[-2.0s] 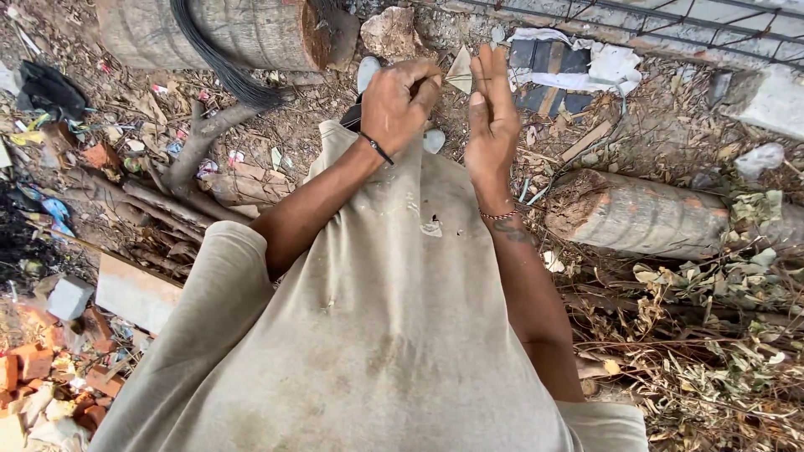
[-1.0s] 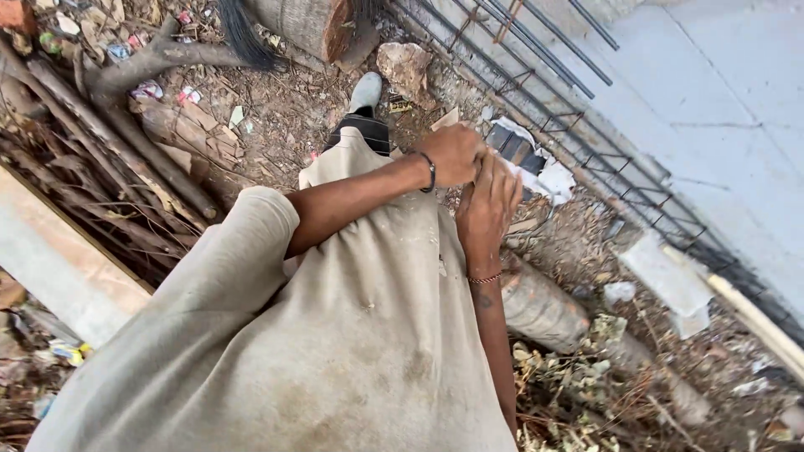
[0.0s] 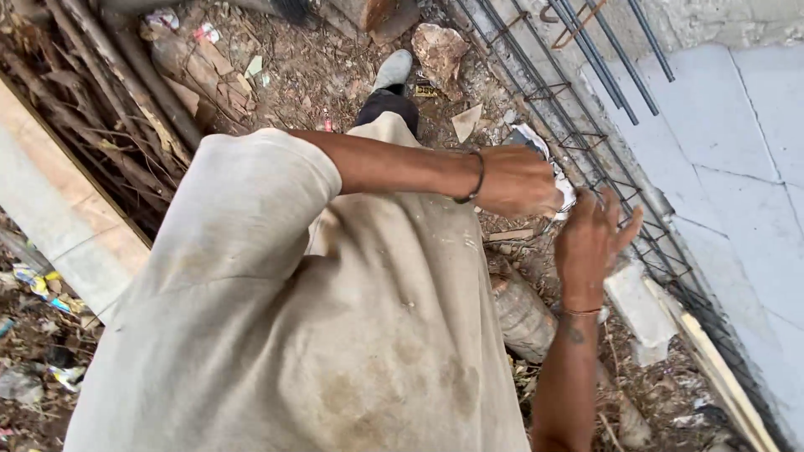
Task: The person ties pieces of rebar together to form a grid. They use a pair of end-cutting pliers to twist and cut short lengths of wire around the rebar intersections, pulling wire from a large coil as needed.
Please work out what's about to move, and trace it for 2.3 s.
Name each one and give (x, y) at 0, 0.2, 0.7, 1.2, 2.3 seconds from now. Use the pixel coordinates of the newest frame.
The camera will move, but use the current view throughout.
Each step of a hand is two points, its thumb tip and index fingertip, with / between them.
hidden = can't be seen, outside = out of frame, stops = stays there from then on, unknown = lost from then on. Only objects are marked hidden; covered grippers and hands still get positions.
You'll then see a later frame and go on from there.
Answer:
short length of thin tie wire: (572, 198) (590, 207) (566, 164) hidden (534, 202)
left hand: (538, 210)/(530, 208) (557, 217)/(544, 209) (517, 96)/(523, 90) (464, 96)/(470, 84) (513, 170)/(527, 179)
right hand: (587, 207)/(587, 203) (570, 212)/(585, 208) (590, 205)/(588, 208) (602, 198)/(601, 190) (534, 225)/(543, 197)

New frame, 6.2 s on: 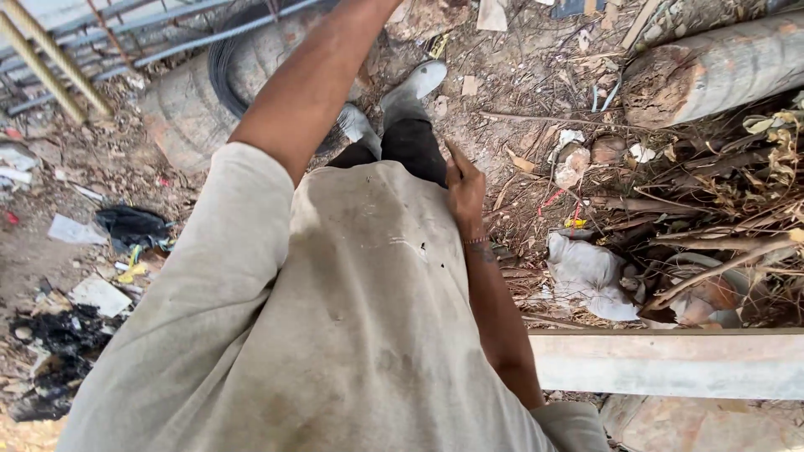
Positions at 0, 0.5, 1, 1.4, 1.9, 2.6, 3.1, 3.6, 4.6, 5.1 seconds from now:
short length of thin tie wire: (446, 141) (470, 146) (446, 114) (332, 98) (326, 81) (329, 59) (311, 39) (316, 18) (295, 25) (284, 26)
right hand: (449, 162)/(449, 141) (473, 166)/(474, 150) (454, 133)/(451, 115) (355, 96)/(354, 90) (349, 82)/(342, 62) (337, 69)/(332, 56) (321, 52)/(317, 35) (328, 30)/(321, 15) (288, 42)/(292, 23) (272, 40)/(284, 32)

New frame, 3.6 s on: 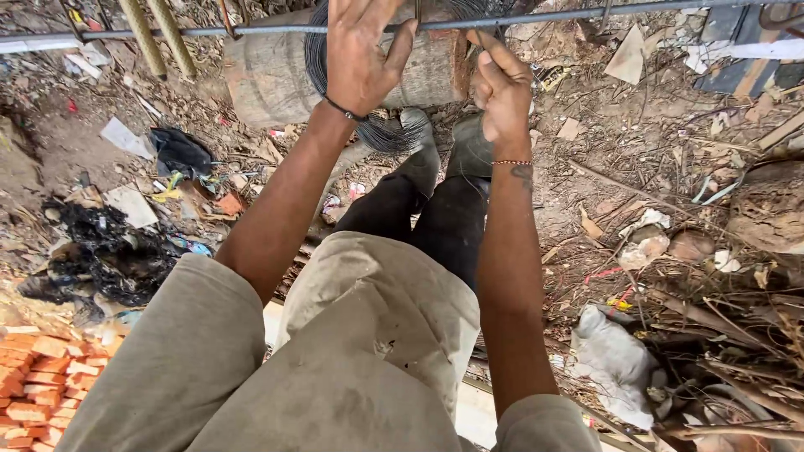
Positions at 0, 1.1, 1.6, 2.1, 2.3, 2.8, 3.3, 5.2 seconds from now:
short length of thin tie wire: (475, 35) (472, 37) (458, 34) (469, 46) (429, 62) (393, 55) (386, 54) (384, 62)
right hand: (483, 52)/(481, 33) (440, 57)/(450, 35) (426, 51)/(437, 41) (447, 38)/(441, 42) (439, 41)/(439, 42) (411, 57)/(411, 45) (416, 61)/(407, 55) (409, 66)/(397, 77)

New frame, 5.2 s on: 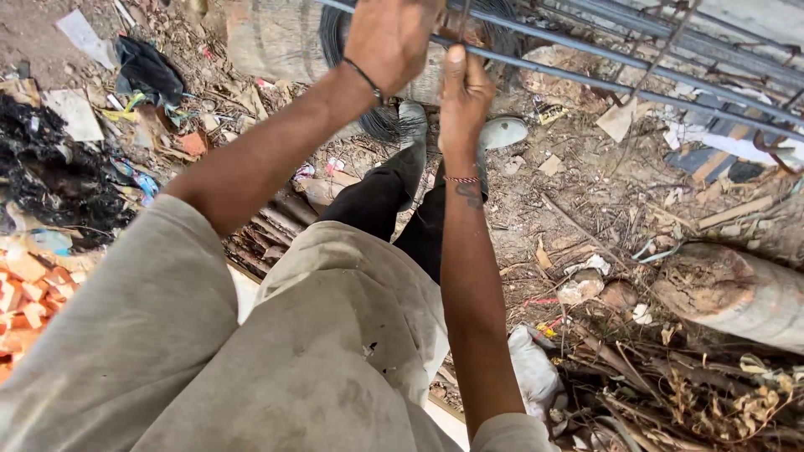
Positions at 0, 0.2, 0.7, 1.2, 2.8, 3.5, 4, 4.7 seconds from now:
short length of thin tie wire: (455, 40) (450, 31) (444, 23) (474, 48) (478, 31) (478, 31) (524, 41) (477, 173)
left hand: (425, 24)/(431, 7) (445, 22)/(446, 9) (421, 76)/(436, 38) (482, 30)/(470, 20) unknown
right hand: (455, 52)/(438, 60) (452, 46)/(440, 45) (447, 40)/(439, 37) (463, 43)/(458, 38) (303, 132)/(352, 55) (502, 173)/(512, 148) (487, 166)/(505, 119) (492, 146)/(492, 140)

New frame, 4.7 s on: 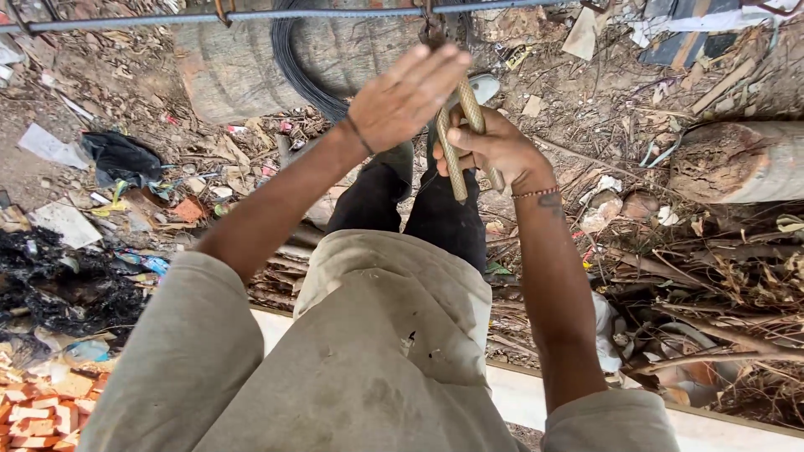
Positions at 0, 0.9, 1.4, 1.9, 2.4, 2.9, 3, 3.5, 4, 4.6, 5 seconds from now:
end-cutting pliers with yellowish handles: (457, 110) (429, 130) (409, 150) (437, 159) (525, 188) (570, 174) (571, 192) (515, 169) hidden (291, 30) outside
short length of thin tie wire: (433, 169) (446, 219) (436, 233) (456, 233) (431, 202) (415, 183) (410, 191) (463, 171) (436, 245) outside outside
left hand: (437, 86)/(454, 60) (481, 126)/(476, 108) (461, 151)/(468, 138) (464, 154)/(469, 138) (402, 123)/(438, 81) (409, 24)/(418, 28) (421, 27)/(439, 31) (413, 81)/(421, 73) (420, 87)/(421, 102) outside/(226, 12) outside
right hand: (449, 130)/(449, 123) (465, 164)/(468, 155) (466, 164)/(452, 168) (478, 160)/(445, 172) (414, 135)/(391, 143) (436, 93)/(416, 99) (432, 103)/(422, 102) (487, 133)/(487, 124) (510, 121)/(506, 123) outside outside

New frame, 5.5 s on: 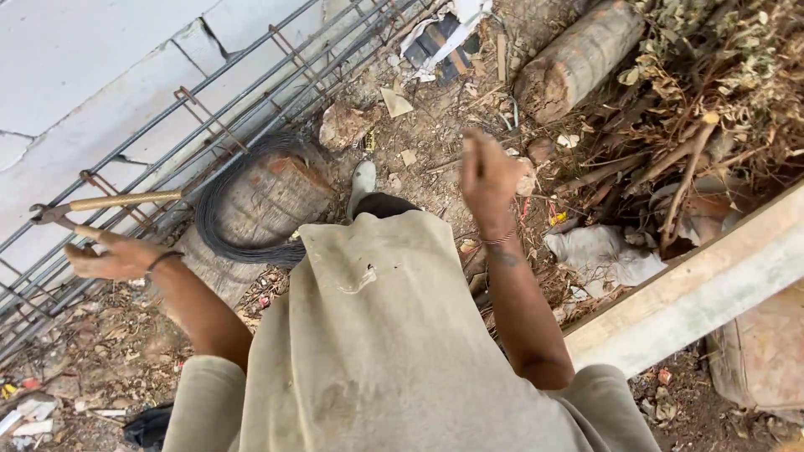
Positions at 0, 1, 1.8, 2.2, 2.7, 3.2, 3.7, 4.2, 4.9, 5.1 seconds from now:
end-cutting pliers with yellowish handles: (100, 213) outside stops
short length of thin tie wire: (467, 132) (435, 170) (329, 211) (346, 215) (330, 224) (322, 218) (314, 212) (308, 207) (279, 229) (268, 227)
left hand: (81, 224)/(80, 227) (339, 166)/(359, 162) (195, 241)/(206, 239) (139, 258)/(142, 252) (146, 292)/(147, 275) (187, 279)/(207, 259) (213, 265)/(222, 244) (276, 207)/(297, 201) (255, 230)/(258, 220) (237, 233)/(241, 221)
right hand: (471, 139)/(466, 132) (501, 134)/(497, 127) (377, 199)/(387, 195) (389, 214)/(403, 214) (374, 215)/(377, 213) (418, 200)/(423, 198) (390, 169)/(405, 168) (319, 216)/(334, 217) (290, 229)/(306, 234) (290, 229)/(300, 234)

